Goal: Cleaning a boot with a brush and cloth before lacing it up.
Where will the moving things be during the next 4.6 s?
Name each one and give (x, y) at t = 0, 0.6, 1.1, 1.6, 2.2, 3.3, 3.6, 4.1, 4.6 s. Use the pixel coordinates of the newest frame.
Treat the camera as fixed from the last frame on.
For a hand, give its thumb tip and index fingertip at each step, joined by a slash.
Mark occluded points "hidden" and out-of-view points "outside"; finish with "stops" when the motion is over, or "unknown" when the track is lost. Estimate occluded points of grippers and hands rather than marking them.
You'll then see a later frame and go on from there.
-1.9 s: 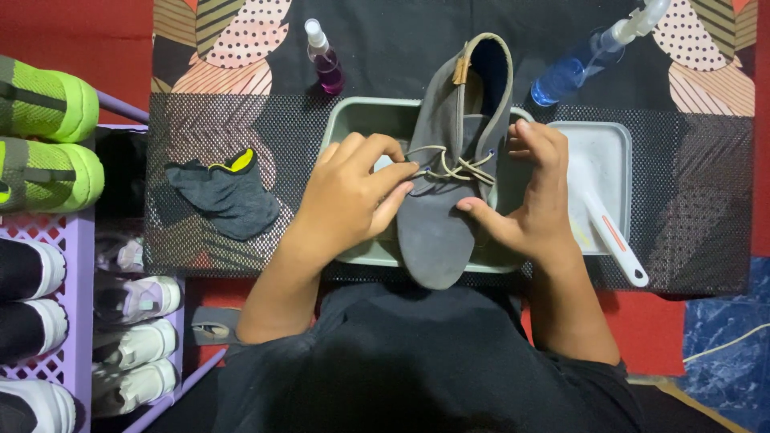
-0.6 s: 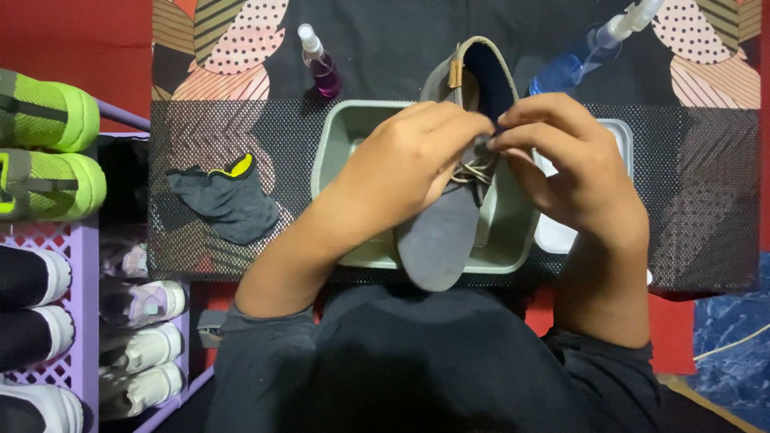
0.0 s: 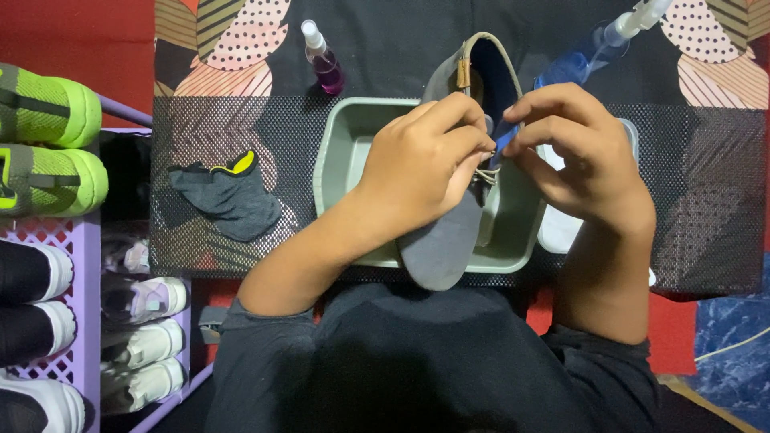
left hand: (483, 148)/(483, 149) (491, 149)/(521, 109) (459, 133)/(473, 50) (427, 158)/(432, 147) (403, 137)/(404, 141) (357, 145)/(357, 154) (349, 156)/(349, 162) (423, 159)/(440, 137) (453, 146)/(443, 113)
right hand: (512, 141)/(511, 150) (504, 156)/(514, 146) (620, 165)/(619, 162) (504, 165)/(514, 141) (541, 155)/(543, 157) (560, 153)/(563, 157) (571, 158)/(573, 165) (533, 160)/(541, 170) (514, 152)/(520, 119)

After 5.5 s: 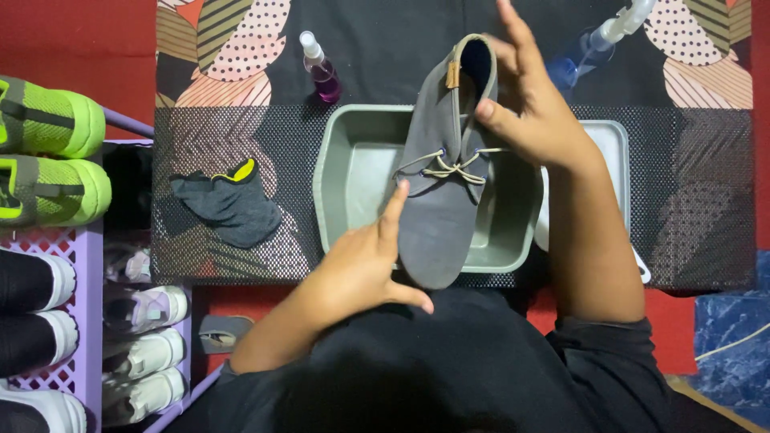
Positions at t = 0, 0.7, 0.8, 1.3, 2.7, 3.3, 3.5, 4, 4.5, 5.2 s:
grey suede boot with laces: (448, 162) (464, 128) (472, 129) (446, 157) (509, 158) (453, 154) stops
grey-green plastic basin: (426, 189) (426, 189) (426, 189) (426, 189) (428, 163) (439, 163) stops
small purple spray bottle: (321, 70) (321, 70) (321, 70) (321, 70) (321, 70) (321, 70) (321, 70) (321, 70) (283, 84) (438, 327)
left hand: (431, 305)/(402, 180) (366, 239)/(331, 164) (324, 199)/(310, 152) (377, 207)/(327, 122) (399, 294)/(388, 270) (411, 307)/(408, 270) (391, 309)/(406, 253) (290, 142)/(281, 119) (283, 77)/(278, 59) (420, 387)/(436, 345)
right hand: (480, 107)/(501, 8) (572, 47)/(549, 12) (560, 140)/(589, 11) (489, 202)/(534, 157) (606, 200)/(619, 182) (536, 152)/(549, 146) (536, 169)/(567, 113) (577, 172)/(625, 128) (590, 255)/(604, 257) (410, 357)/(418, 328)

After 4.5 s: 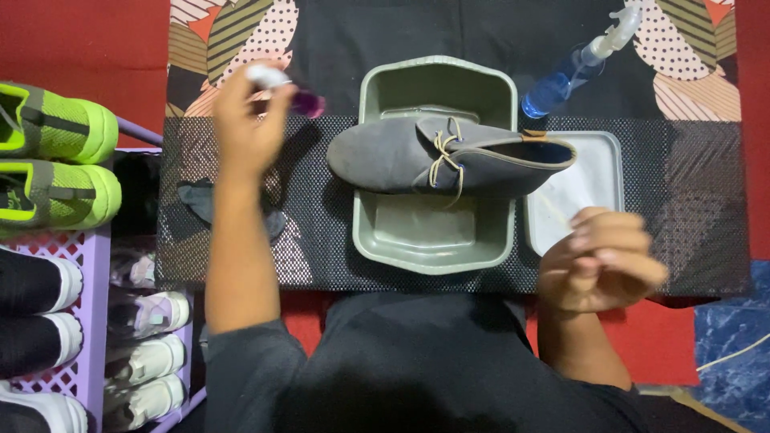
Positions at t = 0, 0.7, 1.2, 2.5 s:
small purple spray bottle: (289, 95) (437, 325) (435, 295) (608, 234)
left hand: (289, 89)/(285, 72) (419, 380)/(434, 340) (201, 246)/(160, 239) (336, 182)/(356, 140)
right hand: (581, 256)/(595, 258) (410, 356)/(417, 328) (417, 318)/(422, 280) (585, 226)/(666, 195)

